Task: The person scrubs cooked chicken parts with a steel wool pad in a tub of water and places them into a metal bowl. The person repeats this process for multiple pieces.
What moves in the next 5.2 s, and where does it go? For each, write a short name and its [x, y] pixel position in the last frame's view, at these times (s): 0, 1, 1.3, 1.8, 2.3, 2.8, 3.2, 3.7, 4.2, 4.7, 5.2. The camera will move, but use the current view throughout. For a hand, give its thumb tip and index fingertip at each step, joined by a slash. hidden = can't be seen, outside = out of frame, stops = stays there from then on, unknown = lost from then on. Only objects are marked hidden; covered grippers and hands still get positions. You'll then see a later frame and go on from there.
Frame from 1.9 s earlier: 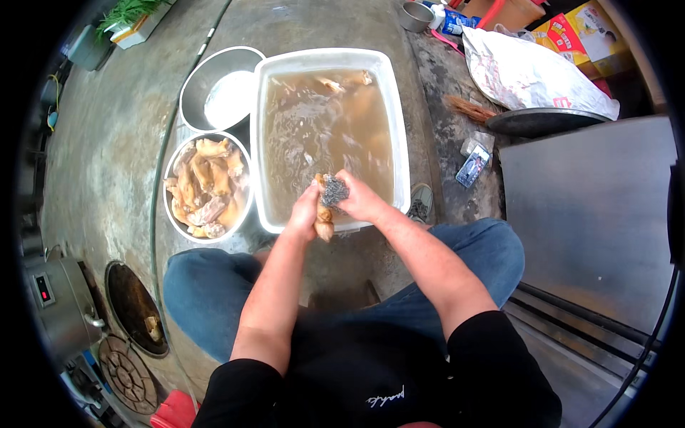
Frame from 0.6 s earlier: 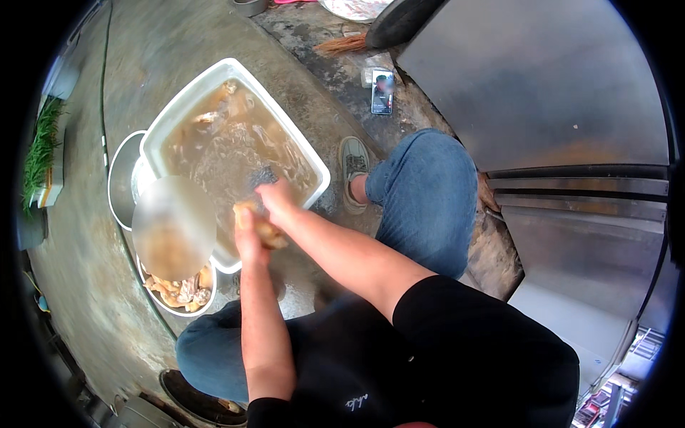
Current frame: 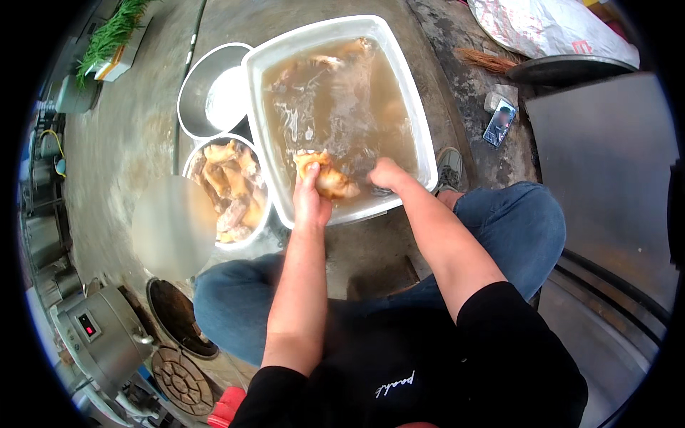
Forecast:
steel wool pad: [377, 184] [355, 160] [343, 173] [338, 170] [343, 172] [359, 150] [349, 155] [354, 156] [375, 134] [377, 178] [338, 159]
chunky cooked meat piece: [326, 177] [322, 180] [309, 180] [308, 179] [308, 179] [309, 182] [313, 176] [335, 179] [350, 186] [332, 178] [339, 202]
left hand: [314, 164]/[316, 155] [316, 176]/[313, 161] [311, 174]/[309, 158] [309, 175]/[305, 160] [300, 173]/[295, 161] [298, 179]/[297, 167] [316, 177]/[311, 155] [347, 185]/[332, 153] [355, 193]/[349, 170] [339, 184]/[329, 160] [338, 187]/[344, 173]
right hand: [368, 176]/[372, 173] [347, 159]/[345, 160] [342, 184]/[354, 160] [340, 176]/[346, 162] [339, 176]/[339, 157] [358, 154]/[355, 144] [347, 154]/[341, 155] [353, 153]/[345, 153] [373, 141]/[383, 130] [369, 175]/[373, 169] [339, 170]/[356, 146]

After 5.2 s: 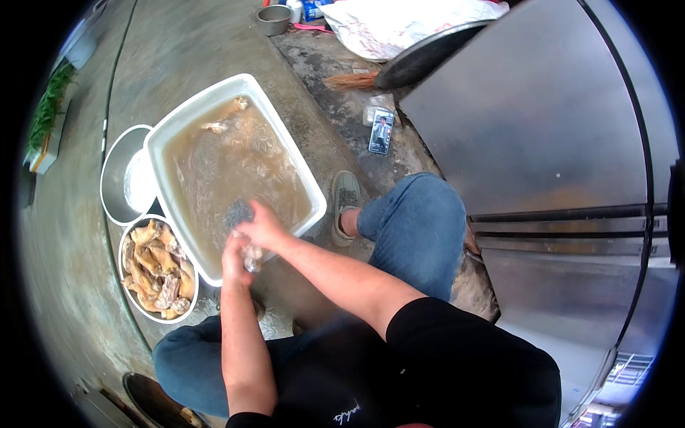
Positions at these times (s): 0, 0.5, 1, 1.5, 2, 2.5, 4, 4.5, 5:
steel wool pad: [239, 215] [257, 205] [258, 207] [254, 206] [251, 205] [245, 198] [249, 206] [278, 181] [264, 209]
chunky cooked meat piece: [249, 253] [246, 228] [249, 229] [251, 242] [249, 238] [261, 244] [257, 249] [251, 233] [217, 236]
left hand: [244, 239]/[247, 226] [254, 240]/[243, 222] [259, 242]/[241, 226] [243, 227]/[250, 224] [237, 227]/[243, 218] [260, 243]/[259, 222] [251, 241]/[256, 226] [251, 234]/[251, 216] [182, 243]/[202, 224]
right hand: [241, 224]/[251, 199] [251, 217]/[252, 207] [252, 215]/[251, 214] [288, 212]/[288, 206] [245, 213]/[239, 204] [247, 207]/[247, 190] [254, 216]/[245, 201] [275, 191]/[282, 175] [262, 214]/[259, 215]

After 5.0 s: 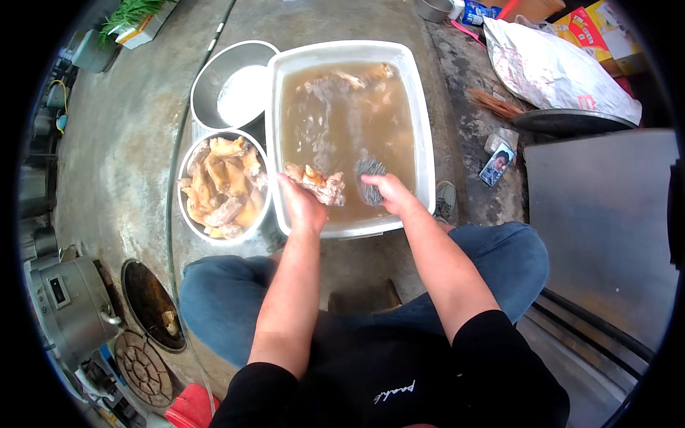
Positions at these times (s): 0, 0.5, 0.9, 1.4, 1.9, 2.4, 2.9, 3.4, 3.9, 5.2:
steel wool pad: [369, 180] [369, 171] [358, 180] [387, 170] [363, 149] [378, 187] [346, 173] [354, 166] [354, 167] [399, 180]
chunky cooked meat piece: [316, 184] [347, 206] [352, 209] [346, 197] [361, 209] [337, 197] [339, 208] [339, 219] [337, 217] [338, 189]
left hand: [277, 173]/[303, 164] [340, 185]/[354, 186] [342, 181]/[356, 187] [340, 183]/[339, 173] [355, 198]/[362, 193] [343, 201]/[342, 182] [346, 209]/[347, 177] [345, 217]/[349, 179] [339, 222]/[351, 196] [338, 204]/[340, 185]
right hand: [366, 184]/[361, 182] [361, 175]/[363, 165] [355, 190]/[361, 174] [378, 166]/[377, 163] [361, 161]/[371, 151] [382, 197]/[382, 178] [343, 179]/[356, 164] [347, 172]/[349, 178] [349, 167]/[350, 181] [393, 182]/[400, 174]

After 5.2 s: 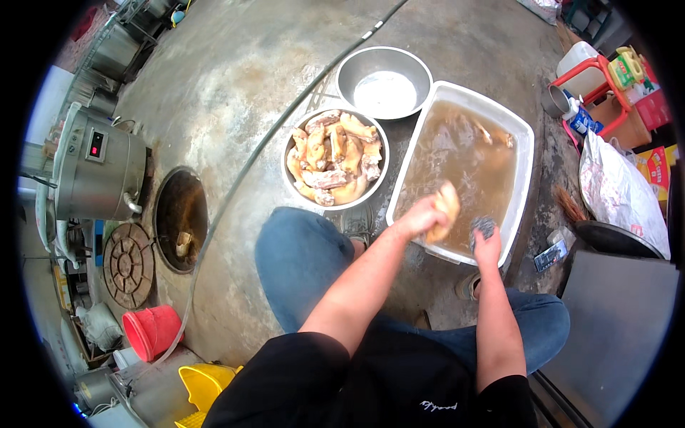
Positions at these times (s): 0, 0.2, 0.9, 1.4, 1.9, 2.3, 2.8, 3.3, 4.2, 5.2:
steel wool pad: [483, 230] [474, 233] [475, 233] [477, 239] [473, 239] [472, 239] [465, 246] [461, 233] [459, 232] [455, 227]
chunky cooked meat piece: [443, 212] [388, 175] [376, 155] [376, 159] [352, 195] hidden hidden hidden hidden hidden
metal bowl full of meat pieces: [335, 157] [335, 157] [335, 157] [337, 160] [314, 183] [306, 202] stops
empty metal bowl: [383, 83] [383, 83] [383, 83] [383, 83] [383, 83] [383, 83] [386, 88] [349, 138] stops
left hand: [445, 221]/[449, 209] [394, 167]/[392, 162] [293, 135]/[282, 142] [311, 200]/[317, 203] [267, 222]/[283, 218] [244, 225]/[243, 235] [370, 127]/[369, 111] [317, 183]/[307, 177] [443, 131]/[458, 123] [403, 157]/[406, 147]
right hand: [478, 229]/[484, 226] [470, 239]/[484, 235] [470, 240]/[484, 235] [472, 245]/[486, 243] [469, 244]/[482, 240] [469, 244]/[482, 239] [461, 253]/[475, 248] [458, 243]/[471, 240] [460, 243]/[466, 242] [453, 238]/[464, 238]

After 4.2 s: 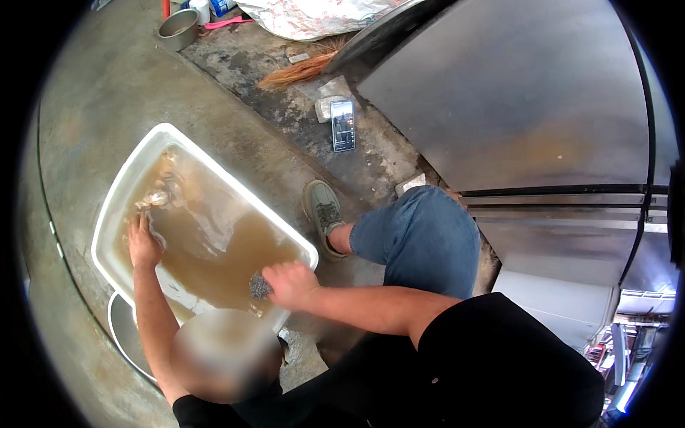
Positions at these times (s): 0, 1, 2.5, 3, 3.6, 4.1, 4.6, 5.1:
steel wool pad: [259, 286] [252, 283] [252, 276] [244, 239] [221, 286] [215, 295] [208, 268] [263, 250]
long cooked meat piece: hidden hidden [242, 325] [230, 310] [220, 296] [242, 323] [257, 314] [244, 307]
left hand: [147, 235]/[141, 211] [171, 288]/[162, 280] [231, 325]/[235, 306] [219, 308]/[220, 294] [212, 302]/[220, 284] [207, 306]/[218, 288] [226, 301]/[246, 292] [259, 312]/[237, 291]
right hand: [272, 288]/[273, 278] [265, 288]/[267, 275] [264, 280]/[262, 263] [250, 248]/[247, 228] [223, 295]/[227, 271] [226, 302]/[230, 289] [215, 278]/[220, 272] [270, 255]/[262, 239]

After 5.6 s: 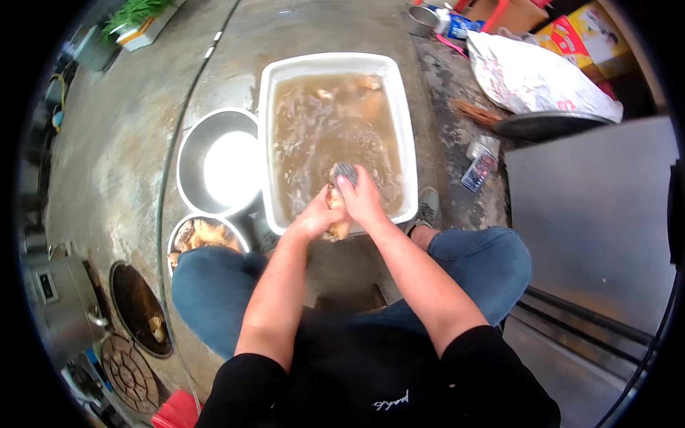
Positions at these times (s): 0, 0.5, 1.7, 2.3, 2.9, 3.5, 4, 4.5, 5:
steel wool pad: [344, 174] [335, 173] [360, 184] [327, 186] [363, 183] [361, 174] [357, 181] [352, 168] [354, 170]
long cooked meat piece: [337, 214] [322, 220] [322, 190] [306, 171] [337, 178] [330, 213] [326, 205] [338, 213] [337, 211]
left hand: [349, 215]/[343, 189] [328, 209]/[334, 189] [308, 172]/[330, 179] [310, 168]/[321, 172] [343, 175]/[340, 167] [328, 193]/[338, 195] [318, 183]/[326, 184] [337, 190]/[344, 194] [334, 188]/[343, 194]
right hand: [339, 179]/[352, 166] [336, 181]/[343, 183] [354, 182]/[360, 177] [330, 191]/[339, 192] [375, 167]/[369, 167] [363, 181]/[377, 173] [353, 179]/[354, 169] [347, 171]/[356, 167] [352, 172]/[364, 166]

